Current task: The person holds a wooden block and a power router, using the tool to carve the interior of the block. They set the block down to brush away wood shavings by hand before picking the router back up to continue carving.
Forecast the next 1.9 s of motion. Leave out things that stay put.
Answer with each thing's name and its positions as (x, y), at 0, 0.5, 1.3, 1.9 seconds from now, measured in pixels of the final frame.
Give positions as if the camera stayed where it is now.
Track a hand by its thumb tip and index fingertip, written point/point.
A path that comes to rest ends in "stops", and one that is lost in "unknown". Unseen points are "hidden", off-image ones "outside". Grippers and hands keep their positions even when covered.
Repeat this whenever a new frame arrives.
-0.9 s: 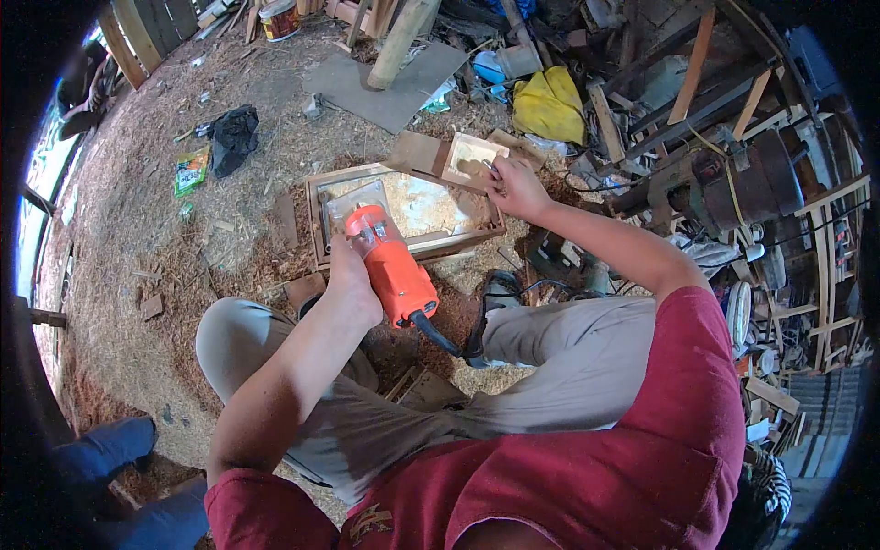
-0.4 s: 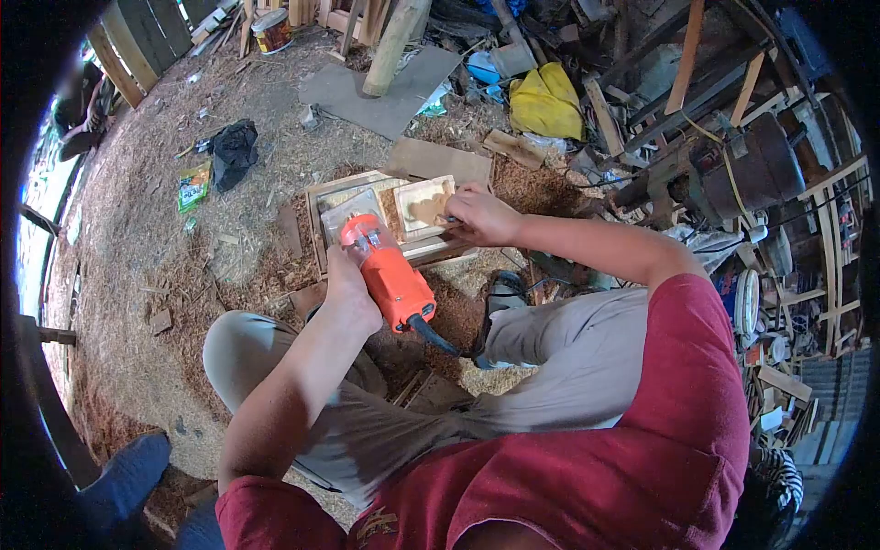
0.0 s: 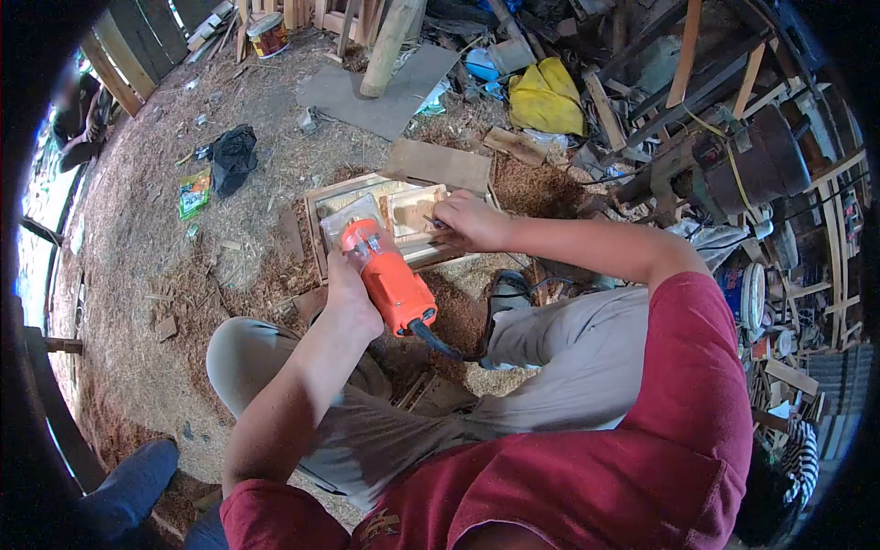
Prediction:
orange power router: (386, 276) (394, 262) (410, 231) (411, 239)
thin flat brown board: (440, 165) (445, 153) (497, 142) hidden
small metal wrench: (435, 221) hidden hidden (488, 81)
left hand: (344, 247)/(383, 245) (359, 232)/(400, 239) (374, 201)/(407, 202) (335, 200)/(420, 200)
right hand: (444, 239)/(442, 222) (459, 196)/(466, 153) (482, 144)/(505, 114) (501, 105)/(504, 100)

